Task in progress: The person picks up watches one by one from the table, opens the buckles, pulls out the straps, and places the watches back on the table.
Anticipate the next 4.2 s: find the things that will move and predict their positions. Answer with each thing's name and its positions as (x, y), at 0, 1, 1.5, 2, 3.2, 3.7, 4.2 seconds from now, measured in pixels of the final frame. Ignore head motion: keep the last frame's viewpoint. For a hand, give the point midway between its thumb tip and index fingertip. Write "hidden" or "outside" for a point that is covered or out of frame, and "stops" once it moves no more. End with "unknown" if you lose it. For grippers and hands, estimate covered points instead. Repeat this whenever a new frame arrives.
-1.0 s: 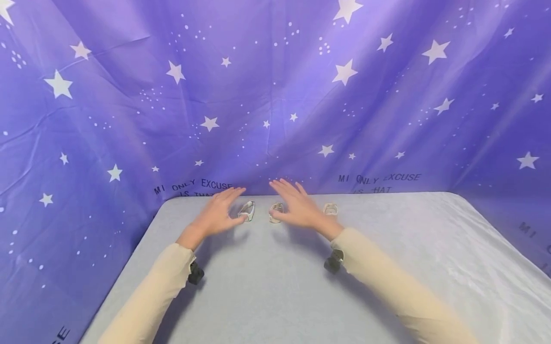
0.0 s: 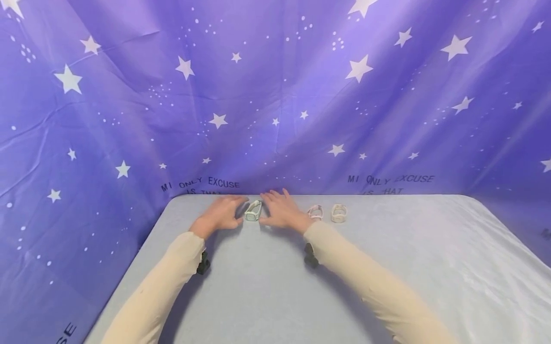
pale mint green watch: (253, 211) (253, 211) (253, 210) (252, 210) (252, 210) (255, 205) (268, 196)
left hand: (249, 208) (252, 209) (253, 209) (252, 207) (253, 209) (253, 204) (266, 197)
right hand: (263, 206) (262, 209) (263, 208) (262, 208) (257, 208) (263, 202) (278, 194)

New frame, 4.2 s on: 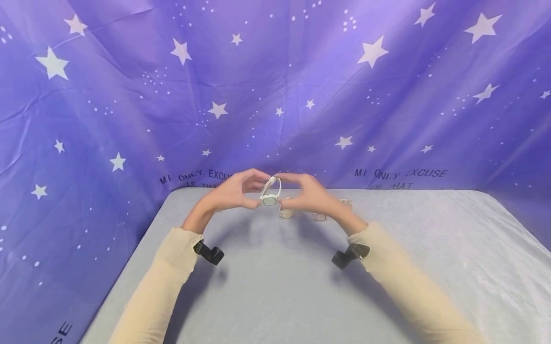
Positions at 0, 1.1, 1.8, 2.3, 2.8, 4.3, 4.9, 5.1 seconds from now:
pale mint green watch: (270, 192) (313, 193) (313, 196) (315, 189) (313, 191) stops
left hand: (268, 193) (311, 193) (312, 190) (316, 183) (314, 190) (318, 195) stops
right hand: (281, 190) (324, 192) (324, 192) (324, 185) (321, 187) (324, 194) stops

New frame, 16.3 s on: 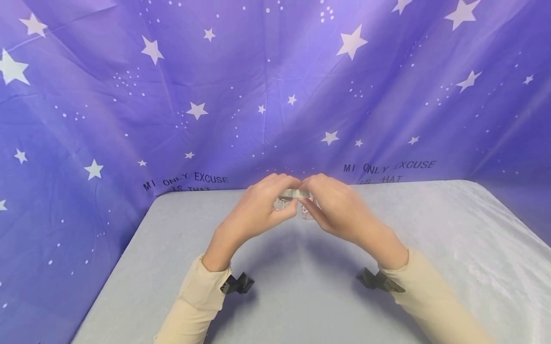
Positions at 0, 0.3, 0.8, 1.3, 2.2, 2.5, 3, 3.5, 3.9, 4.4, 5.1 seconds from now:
right hand: (305, 195) (306, 196) (306, 200) (310, 201) (308, 205) (310, 204) (313, 201) (308, 197) (311, 193) (314, 191) (316, 189)

